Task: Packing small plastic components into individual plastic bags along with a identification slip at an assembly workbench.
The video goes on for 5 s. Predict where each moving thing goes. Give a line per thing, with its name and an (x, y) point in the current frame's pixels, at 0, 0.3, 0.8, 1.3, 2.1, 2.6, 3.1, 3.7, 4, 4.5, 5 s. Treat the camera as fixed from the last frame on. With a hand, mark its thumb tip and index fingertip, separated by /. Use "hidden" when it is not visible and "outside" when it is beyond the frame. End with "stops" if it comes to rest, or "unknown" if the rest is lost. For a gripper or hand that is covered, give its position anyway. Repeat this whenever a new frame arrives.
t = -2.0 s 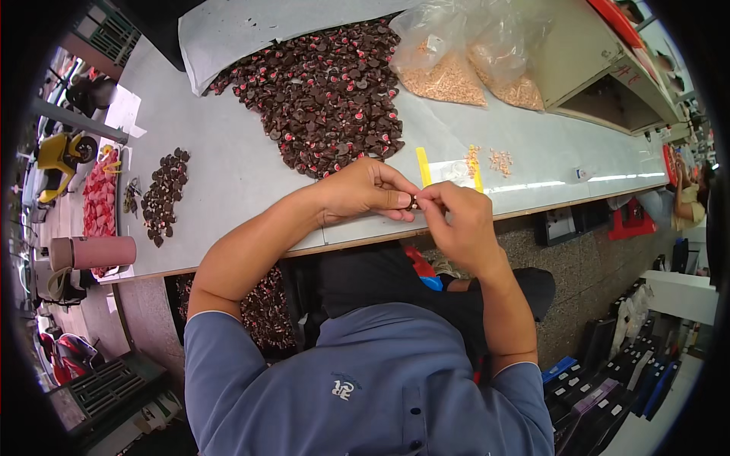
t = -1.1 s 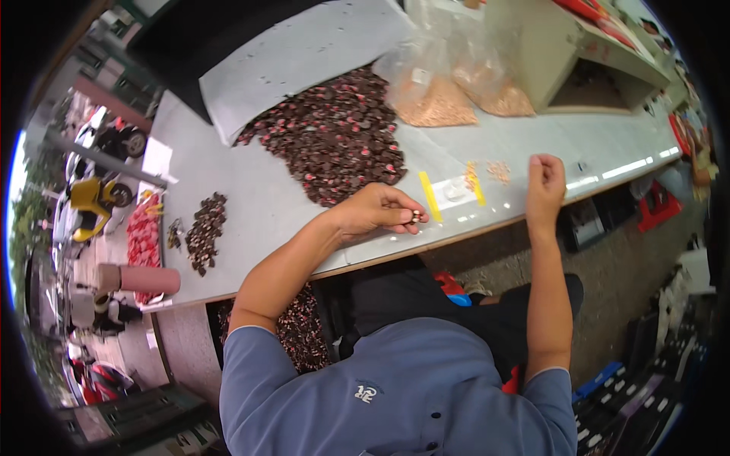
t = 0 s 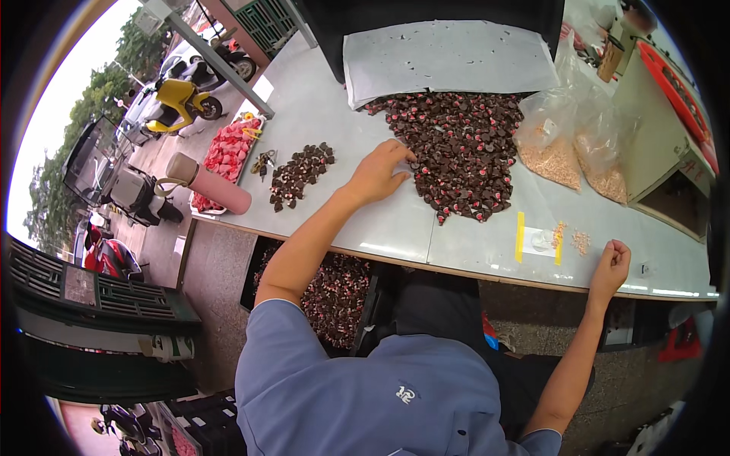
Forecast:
small dark brown plastic part: hidden (406, 169) (396, 181) (388, 182) (417, 194) (497, 245) (495, 255) (495, 252) (496, 254) (497, 253) (499, 259)
left hand: (407, 174)/(411, 160) (409, 176)/(410, 165) (387, 191)/(398, 176) (388, 189)/(395, 174) (416, 202)/(419, 190) (494, 254)/(503, 247) (493, 266)/(502, 260) (493, 261)/(502, 255) (493, 261)/(502, 256) (497, 260)/(503, 256) (500, 264)/(508, 262)
right hand: (611, 242)/(612, 242) (611, 242)/(611, 242) (611, 243)/(611, 242) (610, 243)/(610, 243) (590, 248)/(590, 247) (564, 253)/(561, 244) (563, 255)/(566, 252) (564, 251)/(566, 246) (568, 253)/(571, 251) (565, 251)/(568, 251) (534, 264)/(536, 265)

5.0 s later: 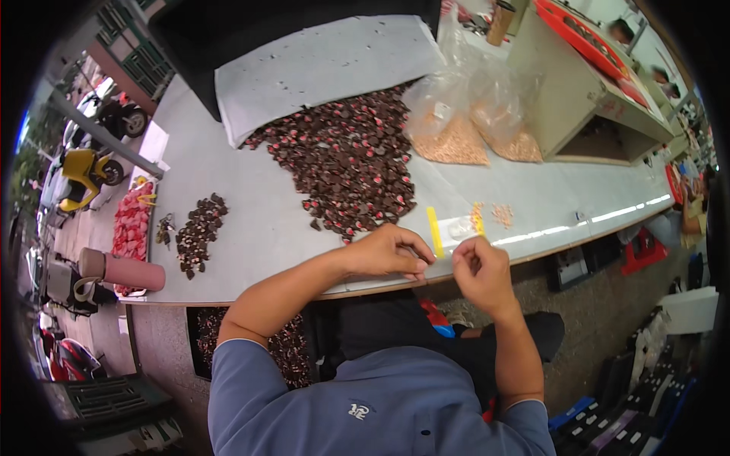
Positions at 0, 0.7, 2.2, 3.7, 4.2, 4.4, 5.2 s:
small dark brown plastic part: (421, 261) (421, 256) (417, 275) (424, 269) (426, 260) (427, 257) (431, 249)
left hand: (424, 266)/(431, 260) (424, 251)/(425, 253) (418, 270)/(416, 272) (422, 266)/(422, 269) (422, 262)/(431, 258) (425, 256)/(432, 254) (424, 248)/(431, 243)
right hand: (459, 254)/(462, 254) (429, 253)/(433, 249) (424, 271)/(428, 267) (440, 263)/(443, 260) (480, 231)/(481, 227) (482, 227)/(484, 222) (446, 248)/(446, 245)

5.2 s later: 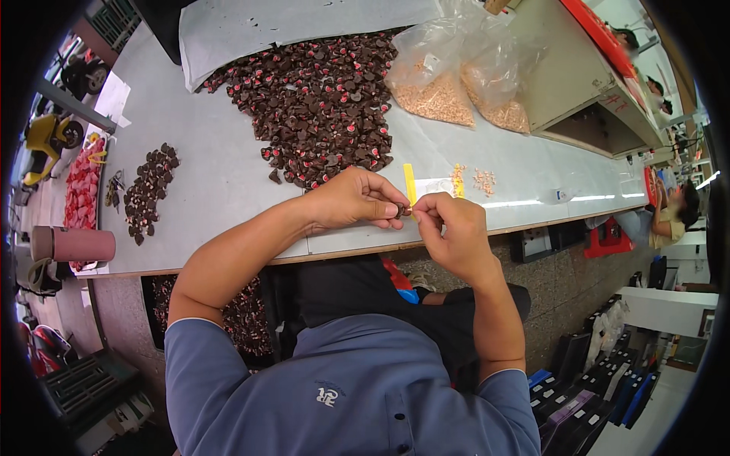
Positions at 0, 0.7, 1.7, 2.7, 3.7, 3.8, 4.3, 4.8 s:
small dark brown plastic part: (404, 211) (402, 208) (397, 213) (396, 224) (397, 228) (397, 227) (402, 227) (402, 222)
left hand: (397, 210)/(404, 204) (397, 206)/(405, 203) (393, 211)/(401, 207) (396, 218)/(402, 217) (395, 225)/(395, 226) (396, 225)/(395, 226) (399, 222)/(398, 224) (401, 220)/(407, 217)
right hand: (422, 212)/(423, 208) (420, 212)/(421, 208) (511, 190)/(506, 189) (426, 214)/(428, 203) (405, 225)/(410, 220) (405, 225)/(409, 220) (411, 223)/(415, 218) (460, 191)/(463, 189)

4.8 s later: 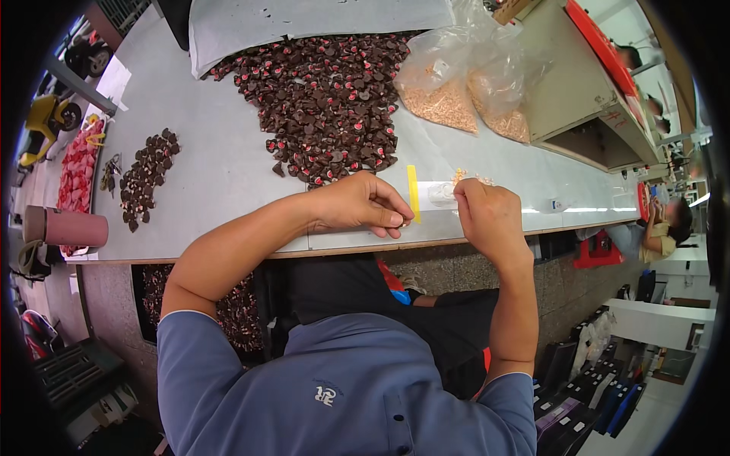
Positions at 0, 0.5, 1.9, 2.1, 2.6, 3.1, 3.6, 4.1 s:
small dark brown plastic part: (404, 222) (406, 218) (396, 213) (379, 179) hidden hidden hidden hidden
large black plastic tub: (176, 18) (176, 18) (176, 18) (176, 18) (176, 18) (176, 18) outside outside
white paper liner sheet: (308, 18) (308, 18) (308, 18) (308, 18) (308, 18) (308, 18) outside outside
left hand: (403, 220)/(409, 218) (403, 214)/(411, 213) (394, 209)/(399, 209) (376, 176)/(382, 173) (193, 152)/(183, 130) (169, 43)/(143, 45) (180, 3)/(174, 6) (184, 13)/(178, 10)
right hand: (462, 195)/(465, 194) (459, 198)/(462, 197) (474, 187)/(479, 184) (497, 180)/(500, 180) (504, 178)/(505, 178) (500, 183)/(501, 184) (498, 191)/(500, 193) (494, 192)/(497, 195)

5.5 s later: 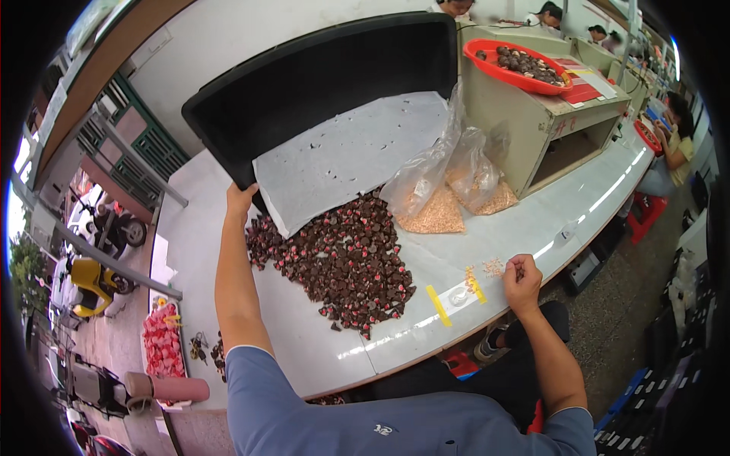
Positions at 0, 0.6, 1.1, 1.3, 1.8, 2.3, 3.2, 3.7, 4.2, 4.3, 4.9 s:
small dark brown plastic part: hidden hidden hidden hidden hidden hidden hidden (403, 308) (409, 318) (409, 317) (405, 324)
white paper liner sheet: (346, 154) (347, 168) stops
large heap of dark brown and pink plastic parts: (346, 260) (348, 265) (349, 259) (352, 266) (350, 266) (354, 273) (351, 262) stops
left hand: (256, 185)/(251, 175) (256, 209)/(254, 206) (294, 209)/(285, 207) (302, 216)/(300, 214) (294, 254)/(285, 247) (323, 285)/(299, 264) (393, 308)/(341, 266) (403, 315)/(399, 306) (406, 325)/(402, 324) (406, 320)/(403, 319) (404, 329)/(407, 321)
right hand: (511, 262)/(513, 263) (520, 264)/(520, 263) (514, 256)/(515, 257) (513, 256)/(514, 255) (517, 256)/(517, 254) (518, 254)/(518, 252) (518, 252)/(518, 251) (519, 254)/(519, 252) (516, 255)/(516, 254) (517, 248)/(517, 248) (513, 253)/(513, 253)

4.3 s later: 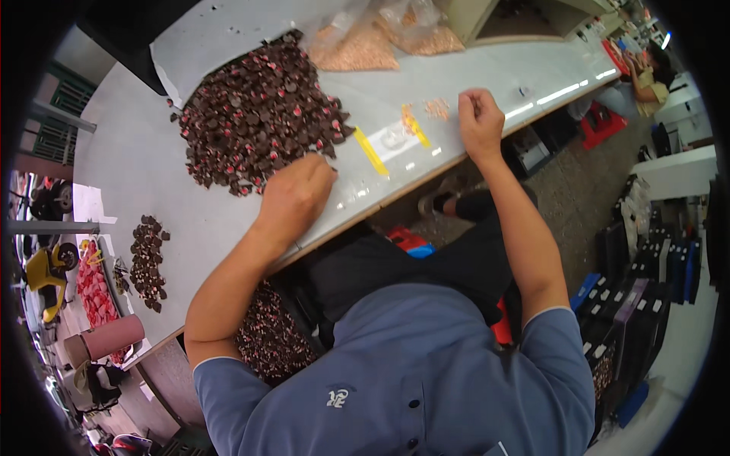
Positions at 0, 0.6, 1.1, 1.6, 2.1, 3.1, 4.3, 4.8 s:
small dark brown plastic part: (333, 170) (330, 182) (335, 187) (343, 184) (351, 195) (350, 191) (360, 198) (362, 202)
left hand: (330, 175)/(325, 174) (329, 189)/(331, 177) (336, 196)/(334, 184) (345, 193)/(346, 181) (352, 203)/(355, 192) (351, 196)/(357, 186) (358, 197)/(362, 203) (359, 200)/(362, 206)
right hand: (463, 93)/(464, 94) (458, 99)/(459, 100) (460, 99)/(459, 102) (459, 102)/(459, 104) (439, 123)/(441, 118) (431, 132)/(432, 129) (369, 193)/(368, 186) (374, 195)/(371, 190)

